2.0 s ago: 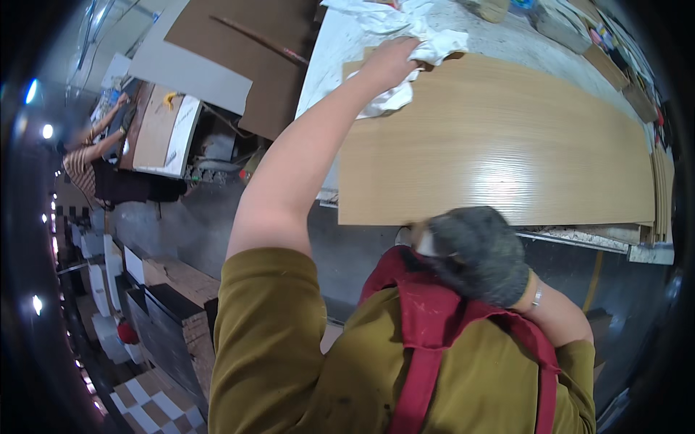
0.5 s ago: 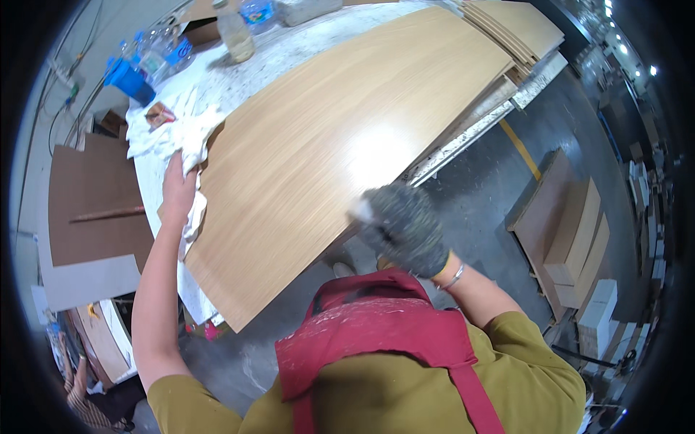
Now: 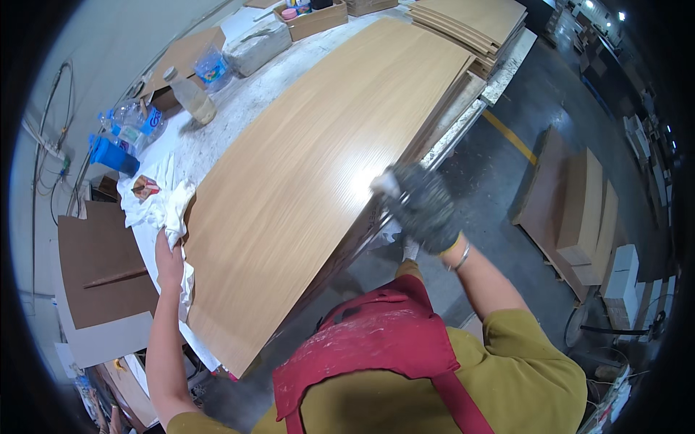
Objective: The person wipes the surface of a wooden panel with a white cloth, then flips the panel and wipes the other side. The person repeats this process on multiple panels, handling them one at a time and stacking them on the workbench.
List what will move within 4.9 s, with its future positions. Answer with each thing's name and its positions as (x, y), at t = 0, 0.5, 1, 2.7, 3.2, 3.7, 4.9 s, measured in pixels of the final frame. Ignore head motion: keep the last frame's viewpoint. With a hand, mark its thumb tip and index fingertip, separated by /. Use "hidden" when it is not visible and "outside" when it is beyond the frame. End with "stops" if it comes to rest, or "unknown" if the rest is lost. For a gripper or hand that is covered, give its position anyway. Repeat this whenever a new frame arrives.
white cloth: (176, 222) (276, 99) (270, 104) (458, 89) (392, 189) (238, 396) (266, 120)
sanding block: (384, 186) (436, 116) (478, 52) (451, 18) hidden hidden (450, 46)
light wooden panel: (315, 174) (327, 152) (327, 152) (336, 151) (317, 192) (308, 197) (366, 109)
left hand: (174, 243)/(165, 228) (270, 101)/(266, 90) (269, 110)/(262, 103) (461, 99)/(457, 87) (391, 211)/(384, 198) (255, 419)/(237, 418) (278, 134)/(266, 119)
right hand: (384, 197)/(389, 177) (435, 127)/(435, 109) (476, 54)/(481, 48) (457, 38)/(455, 18) (454, 48)/(444, 39) (445, 39)/(436, 30) (460, 49)/(451, 49)

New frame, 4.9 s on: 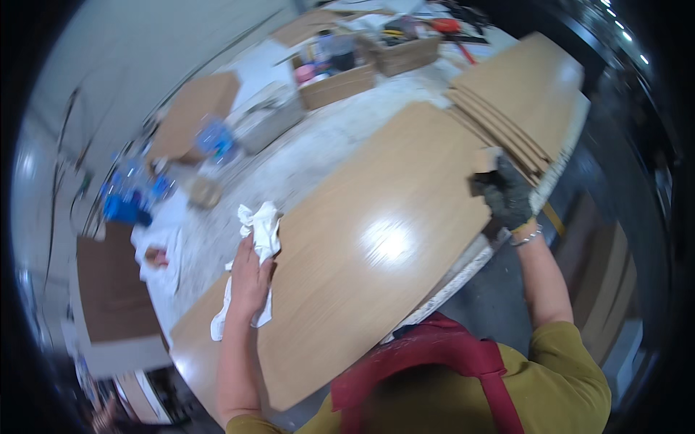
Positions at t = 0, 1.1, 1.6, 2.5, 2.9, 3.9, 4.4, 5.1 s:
white cloth: (258, 241) (481, 149) (235, 179) (187, 397) (159, 363) (377, 259) (499, 163) (430, 116)
sanding block: (488, 161) (460, 197) (475, 177) (505, 228) (534, 201) (531, 121) (539, 96) (544, 95)
light wooden panel: (364, 250) (444, 198) (444, 198) (378, 280) (393, 286) (530, 113) (533, 79) (526, 85)
left hand: (269, 260)/(260, 237) (476, 188)/(490, 173) (217, 183)/(203, 181) (179, 358)/(175, 358) (178, 324)/(175, 322) (363, 209)/(370, 212) (499, 137)/(490, 136) (455, 152)/(445, 129)
right hand: (498, 169)/(487, 163) (468, 205)/(461, 188) (488, 173)/(472, 164) (514, 225)/(507, 212) (546, 199)/(538, 188) (541, 121)/(532, 112) (549, 98)/(542, 93) (552, 96)/(547, 91)

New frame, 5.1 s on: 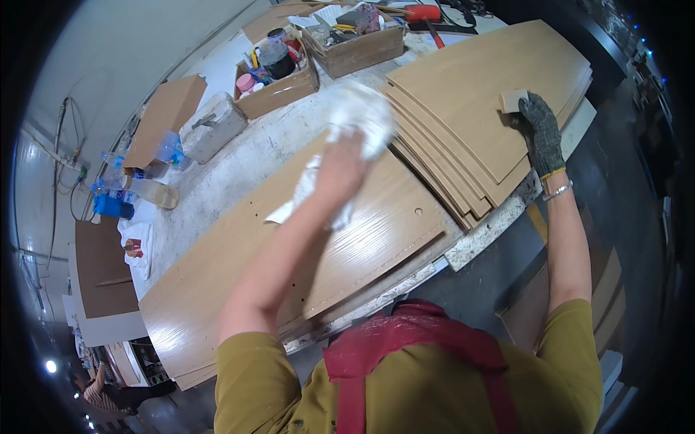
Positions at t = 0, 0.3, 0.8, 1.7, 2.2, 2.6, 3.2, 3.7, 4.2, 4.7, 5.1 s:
white cloth: (353, 130) (440, 244) (339, 261) (168, 282) (201, 308) (206, 340) (211, 342) (208, 345) (202, 347) (204, 318) (208, 311)
sanding block: (514, 101) (509, 101) (407, 172) (191, 284) (137, 314) (165, 379) (169, 376) (145, 313) (141, 293) (152, 279) (215, 217)
left hand: (380, 171)/(373, 143) (408, 267)/(424, 250) (329, 272)/(320, 244) (176, 296)/(169, 286) (210, 319)/(196, 307) (202, 319)/(195, 310) (207, 321)/(193, 307) (212, 326)/(199, 313) (210, 328)/(195, 314) (210, 328)/(196, 314) (204, 328)/(193, 316)
right hand: (524, 102)/(520, 96) (523, 101)/(518, 95) (411, 190)/(408, 167) (405, 159)/(392, 158) (137, 316)/(131, 302) (165, 377)/(160, 377) (168, 373)/(165, 374) (145, 314)/(140, 315) (139, 294)/(138, 289) (148, 280)/(149, 271) (215, 212)/(211, 205)

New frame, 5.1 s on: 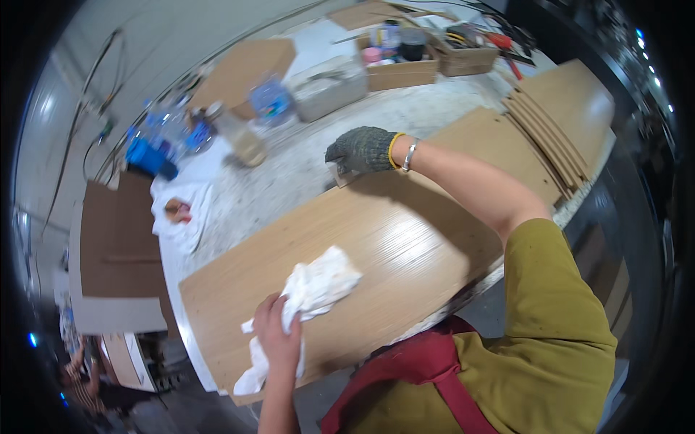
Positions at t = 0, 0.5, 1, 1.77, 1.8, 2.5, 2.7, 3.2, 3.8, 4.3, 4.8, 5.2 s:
white cloth: (309, 293) (278, 289) (265, 279) (231, 287) (233, 289) (231, 293) (232, 287) (232, 285) (261, 273) (329, 247) (372, 228) (536, 190)
sanding block: (341, 174) (475, 104) (482, 83) (306, 389) (292, 397) (260, 410) (244, 406) (306, 387) (441, 313) (535, 218) (569, 212) (571, 263)
light wooden panel: (386, 250) (386, 250) (386, 250) (371, 232) (374, 230) (384, 213) (377, 233) (371, 237) (377, 211) stops
left hand: (296, 317)/(285, 300) (268, 318)/(254, 301) (254, 303)/(240, 290) (225, 296)/(214, 282) (228, 304)/(217, 288) (229, 307)/(219, 289) (228, 307)/(218, 291) (220, 310)/(209, 293) (236, 302)/(232, 280) (317, 290)/(306, 264) (363, 268)/(358, 244) (528, 209)/(536, 195)
right hand: (346, 168)/(336, 160) (480, 107)/(471, 98) (490, 85)/(482, 73) (331, 389)/(311, 374) (313, 398)/(291, 387) (270, 415)/(251, 408) (265, 408)/(256, 403) (324, 387)/(320, 376) (440, 320)/(449, 304) (530, 223)/(537, 212) (568, 217)/(577, 208) (573, 269)/(577, 261)

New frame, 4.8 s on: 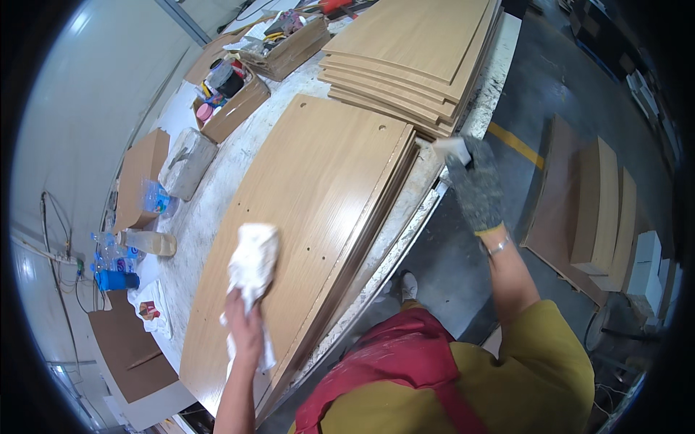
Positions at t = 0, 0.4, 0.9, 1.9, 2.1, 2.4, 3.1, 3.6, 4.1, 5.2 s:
white cloth: (252, 271) (400, 148) (413, 198) (361, 281) (352, 293) (353, 294) (355, 291) (355, 292) (346, 211) (292, 370)
sanding block: (452, 151) (496, 204) (509, 188) (425, 108) (428, 130) (409, 149) (402, 158) (405, 156) (447, 137) (313, 166)
light wooden panel: (299, 233) (299, 233) (299, 233) (305, 238) (293, 252) (292, 251) (289, 259) stops
left hand: (260, 307)/(246, 290) (397, 174)/(403, 153) (413, 180)/(416, 160) (346, 284)/(355, 254) (334, 303)/(344, 273) (333, 306)/(343, 275) (334, 307)/(343, 274) (335, 306)/(343, 274) (329, 202)/(315, 177) (295, 382)/(272, 365)
right hand: (451, 159)/(463, 140) (501, 211)/(506, 196) (516, 191)/(515, 174) (434, 114)/(431, 95) (436, 136)/(433, 114) (427, 155)/(406, 134) (425, 152)/(403, 142) (426, 155)/(404, 140) (459, 148)/(455, 121) (331, 182)/(315, 172)

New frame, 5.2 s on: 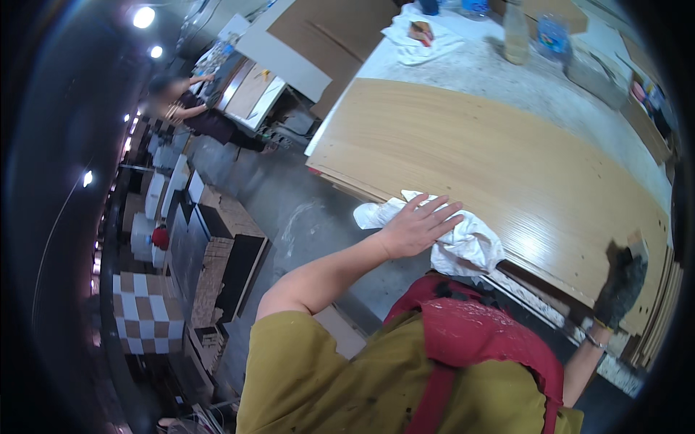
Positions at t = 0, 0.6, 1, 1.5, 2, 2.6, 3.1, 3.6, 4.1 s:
white cloth: (456, 239) (320, 165) (343, 117) (469, 95) (514, 94) (527, 16) (461, 209) (555, 278) (360, 80)
sanding block: (636, 244) (647, 256) (641, 257) (630, 259) (583, 219) (608, 282) hidden (636, 288) (632, 287)
light wooden panel: (494, 179) (494, 179) (503, 196) (523, 205) (529, 180) (563, 133) (529, 202) (509, 177) (508, 193)
left hand: (434, 238)/(461, 216) (321, 159)/(320, 153) (341, 123)/(336, 123) (460, 99)/(458, 95) (515, 99)/(506, 95) (517, 32)/(519, 26) (422, 233)/(427, 224) (533, 301)/(554, 272) (361, 95)/(351, 89)
right hand: (624, 262)/(632, 247) (642, 274)/(647, 262) (629, 290)/(641, 277) (629, 264)/(635, 257) (579, 222)/(596, 220) (608, 300)/(610, 282) unknown

